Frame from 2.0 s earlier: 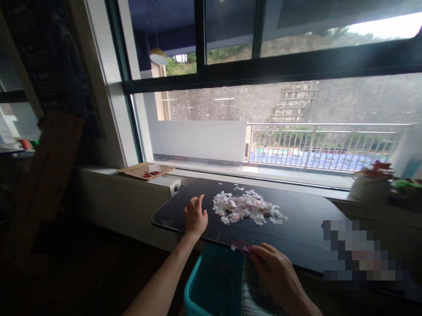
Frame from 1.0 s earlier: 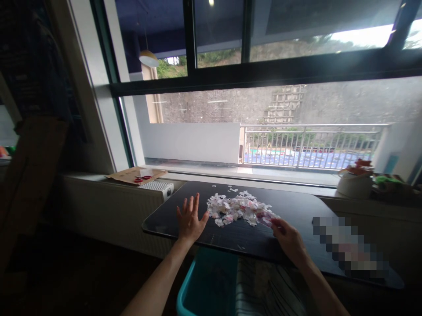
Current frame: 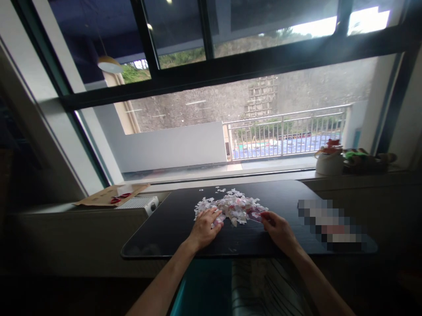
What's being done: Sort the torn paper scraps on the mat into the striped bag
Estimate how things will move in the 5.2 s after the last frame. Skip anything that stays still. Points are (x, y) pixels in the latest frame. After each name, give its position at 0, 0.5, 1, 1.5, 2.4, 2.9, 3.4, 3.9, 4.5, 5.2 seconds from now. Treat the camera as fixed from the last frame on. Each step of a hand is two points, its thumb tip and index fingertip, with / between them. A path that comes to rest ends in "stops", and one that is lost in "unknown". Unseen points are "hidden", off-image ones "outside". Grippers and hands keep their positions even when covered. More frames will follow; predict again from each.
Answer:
clear pink plastic protractor: (256, 216) (257, 218) (253, 221) (249, 228) (252, 232) (251, 237) (252, 242) (246, 225) (232, 234) (236, 233)
white paper scrap: (234, 223) (231, 222) (234, 229) (239, 236) (244, 241) (246, 248) hidden hidden hidden hidden
small grayish paper scrap: hidden hidden hidden hidden (228, 232) (228, 232) (228, 232) (228, 232) (224, 240) (224, 242)
left hand: (220, 223)/(223, 214) (230, 231)/(234, 229) (220, 227)/(225, 222) (193, 224)/(190, 211) (190, 224)/(188, 216) stops
right hand: (262, 218)/(259, 216) (261, 219)/(259, 217) (258, 222)/(255, 220) (254, 226)/(251, 225) (258, 226)/(253, 224) (259, 229)/(252, 219) (259, 232)/(250, 225) (254, 226)/(250, 216) (241, 233)/(236, 224) (246, 232)/(241, 224)

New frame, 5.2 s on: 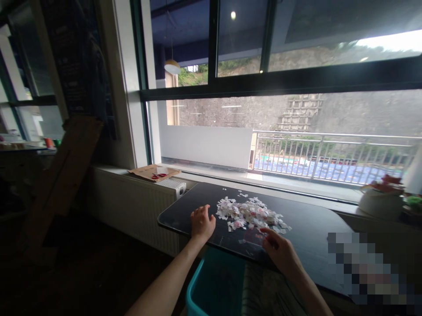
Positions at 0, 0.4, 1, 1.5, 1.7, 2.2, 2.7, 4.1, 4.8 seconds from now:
clear pink plastic protractor: (255, 238) (250, 243) (247, 242) (247, 246) (245, 245) (279, 232) (275, 234) (284, 238) (280, 240)
small grayish paper scrap: (241, 241) (238, 244) (235, 248) hidden hidden hidden hidden hidden hidden
square white paper scrap: hidden hidden hidden hidden hidden hidden hidden (273, 238) (266, 245)
right hand: (265, 240)/(260, 231) (262, 244)/(255, 235) (257, 244)/(253, 235) (258, 247)/(252, 240) (255, 247)/(250, 240) (284, 235)/(281, 227) (282, 237)/(278, 228) (292, 239)/(287, 232) (289, 242)/(282, 234)

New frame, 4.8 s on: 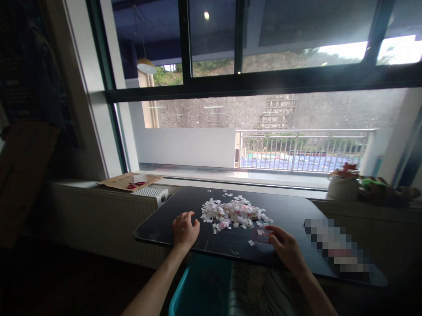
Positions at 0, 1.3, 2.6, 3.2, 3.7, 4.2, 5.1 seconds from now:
clear pink plastic protractor: (263, 235) (263, 242) (260, 243) (263, 246) (265, 248) (270, 228) (268, 236)
square white paper scrap: (251, 242) (254, 254) (255, 256) (256, 257) (259, 264) hidden hidden
square white paper scrap: (260, 232) (260, 232) (260, 232) (260, 232) (260, 232) (260, 232) (258, 244)
right hand: (271, 236)/(265, 229) (273, 236)/(266, 233) (270, 240)/(263, 237) (272, 239)/(266, 238) (273, 240)/(267, 240) (278, 230)/(276, 225) (278, 233)/(273, 229)

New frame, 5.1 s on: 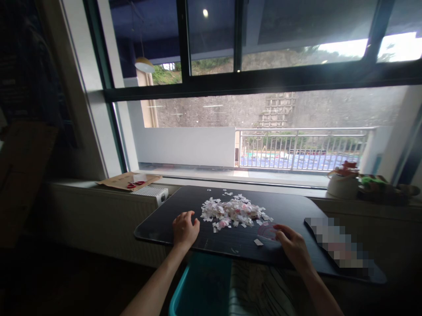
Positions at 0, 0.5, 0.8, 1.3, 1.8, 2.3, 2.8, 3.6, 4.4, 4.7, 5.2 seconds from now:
clear pink plastic protractor: (268, 234) (267, 240) (269, 242) (271, 245) (270, 247) (270, 250) (266, 238) (266, 221) (270, 221) (271, 223) (270, 232)
square white paper scrap: (258, 242) (261, 250) (264, 255) (265, 260) (266, 263) hidden hidden hidden hidden hidden hidden
right hand: (277, 232)/(273, 228) (278, 233)/(273, 233) (279, 233)/(274, 235) (281, 237)/(276, 239) (279, 239)/(274, 241) (279, 242)/(273, 245) (278, 236)/(271, 233) (275, 221)/(272, 217) (277, 221)/(274, 217) (278, 222)/(276, 219) (279, 224)/(274, 225)

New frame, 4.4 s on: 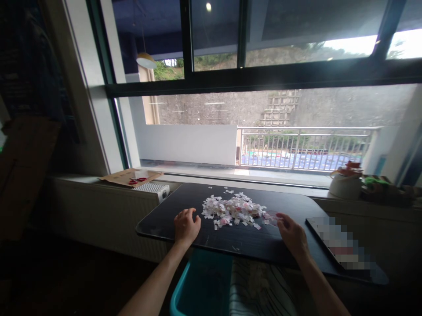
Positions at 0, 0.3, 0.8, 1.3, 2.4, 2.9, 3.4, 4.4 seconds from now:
clear pink plastic protractor: (271, 219) (272, 222) (271, 230) (269, 222) (265, 242) (243, 235) (251, 234) (254, 233)
left hand: (196, 216)/(196, 212) (196, 216)/(197, 211) (196, 216)/(196, 212) (196, 216)/(196, 212) (196, 216)/(197, 212) (196, 216)/(197, 212) (204, 219)/(209, 216) (202, 227)/(207, 223)
right hand: (279, 220)/(275, 215) (280, 221)/(277, 218) (280, 223)/(275, 224) (278, 222)/(274, 218) (271, 249)/(268, 249) (251, 238)/(247, 239) (259, 237)/(255, 236) (260, 236)/(257, 233)

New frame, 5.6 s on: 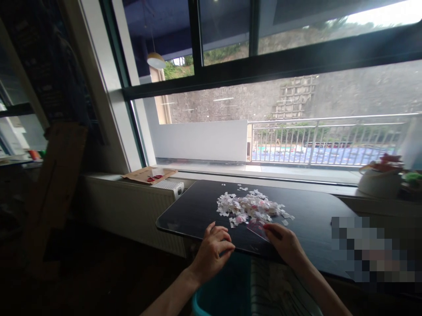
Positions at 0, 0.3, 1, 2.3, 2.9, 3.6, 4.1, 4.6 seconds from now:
clear pink plastic protractor: (257, 230) (258, 229) (258, 230) (258, 230) (258, 230) (258, 230) (295, 217) (293, 230)
left hand: (232, 249)/(237, 252) (227, 254)/(236, 254) (226, 252)/(234, 253) (235, 250)/(241, 249) (230, 262)/(239, 262) (232, 261)/(239, 265) (222, 215)/(229, 211) (218, 214)/(220, 212)
right hand: (266, 230)/(262, 229) (266, 230)/(262, 229) (266, 230)/(262, 229) (266, 229)/(262, 228) (266, 229)/(262, 228) (266, 229)/(262, 228) (304, 222)/(301, 219) (306, 229)/(299, 227)

